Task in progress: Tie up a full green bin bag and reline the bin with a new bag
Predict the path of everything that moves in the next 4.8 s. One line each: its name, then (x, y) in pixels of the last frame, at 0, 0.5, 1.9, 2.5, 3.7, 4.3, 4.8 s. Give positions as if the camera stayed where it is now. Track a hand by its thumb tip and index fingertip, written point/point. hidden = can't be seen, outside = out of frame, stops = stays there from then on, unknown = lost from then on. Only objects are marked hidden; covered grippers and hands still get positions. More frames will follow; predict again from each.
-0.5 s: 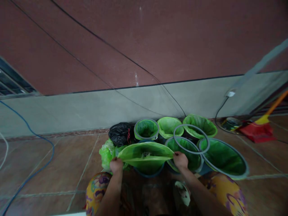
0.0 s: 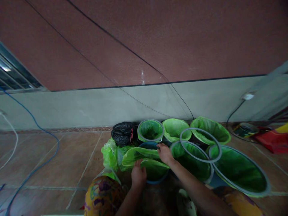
full green bin bag with white drawstring: (146, 163) (146, 161) (153, 161) (153, 161) (153, 166) (153, 164) (156, 163)
left hand: (143, 168)/(142, 161) (143, 163)/(146, 163) (148, 142)/(148, 136) (147, 144)/(149, 148) (154, 154)/(158, 155) (151, 147)/(153, 150) (151, 153)/(154, 151)
right hand: (159, 150)/(156, 148) (153, 150)/(151, 151) (147, 143)/(148, 149) (156, 138)/(155, 139) (152, 148)/(154, 153) (155, 150)/(150, 146) (159, 149)/(156, 149)

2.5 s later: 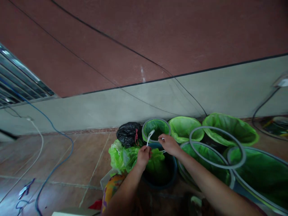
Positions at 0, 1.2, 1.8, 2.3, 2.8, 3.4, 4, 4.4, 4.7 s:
left hand: (150, 146)/(152, 150) (158, 157)/(163, 158) (155, 149)/(157, 152) (155, 155)/(158, 154) (155, 152)/(158, 152) (154, 151)/(155, 155) (152, 148)/(152, 154) (159, 156)/(158, 154) (157, 151)/(158, 154)
right hand: (159, 140)/(158, 141) (155, 150)/(158, 156) (159, 153)/(154, 148) (164, 151)/(160, 151) (159, 152)/(153, 153) (161, 149)/(160, 150) (162, 148)/(162, 151) (157, 150)/(155, 153) (160, 148)/(154, 137)

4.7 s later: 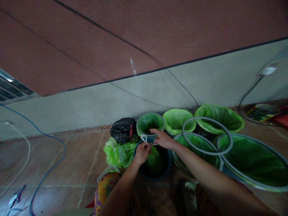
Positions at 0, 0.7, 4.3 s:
full green bin bag with white drawstring: (154, 160) (154, 161) (108, 150)
left hand: (151, 146)/(152, 149) (149, 146)/(147, 146) (116, 149)/(116, 142)
right hand: (154, 142)/(148, 132) (153, 147)/(153, 149) (111, 148)/(108, 144)

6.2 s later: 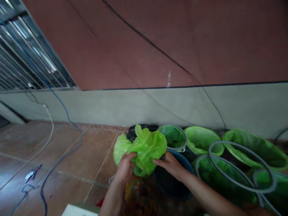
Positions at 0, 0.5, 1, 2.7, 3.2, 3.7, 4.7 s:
new green bin bag: (147, 150) (186, 155) (221, 178) (184, 173) (185, 179) (183, 178) (176, 177)
left hand: (136, 153)/(136, 151) (147, 160)/(145, 159) unknown
right hand: (156, 159)/(153, 150) (221, 142)/(219, 144) (219, 149)/(217, 145) (205, 159)/(200, 158) (187, 171)/(185, 172) (189, 181)/(185, 180) (187, 165)/(181, 163)

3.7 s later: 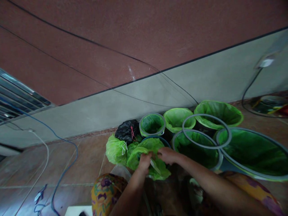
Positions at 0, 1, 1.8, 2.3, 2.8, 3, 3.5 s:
left hand: (154, 154)/(155, 155) (137, 157)/(136, 149) (144, 141)/(146, 139) (147, 145)/(147, 141) (143, 146)/(144, 144) (143, 144)/(143, 145) (146, 143)/(148, 143)
right hand: (159, 158)/(158, 158) (162, 146)/(159, 145) (162, 152)/(161, 153) (157, 139)/(158, 141) (164, 138)/(163, 139) (168, 141)/(168, 142) (155, 140)/(155, 142)

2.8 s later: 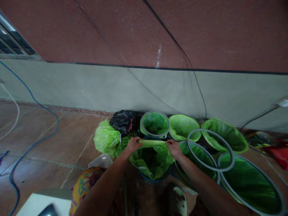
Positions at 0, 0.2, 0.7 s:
right hand: (166, 143)/(164, 144) (170, 147)/(169, 148) (156, 143)/(155, 144)

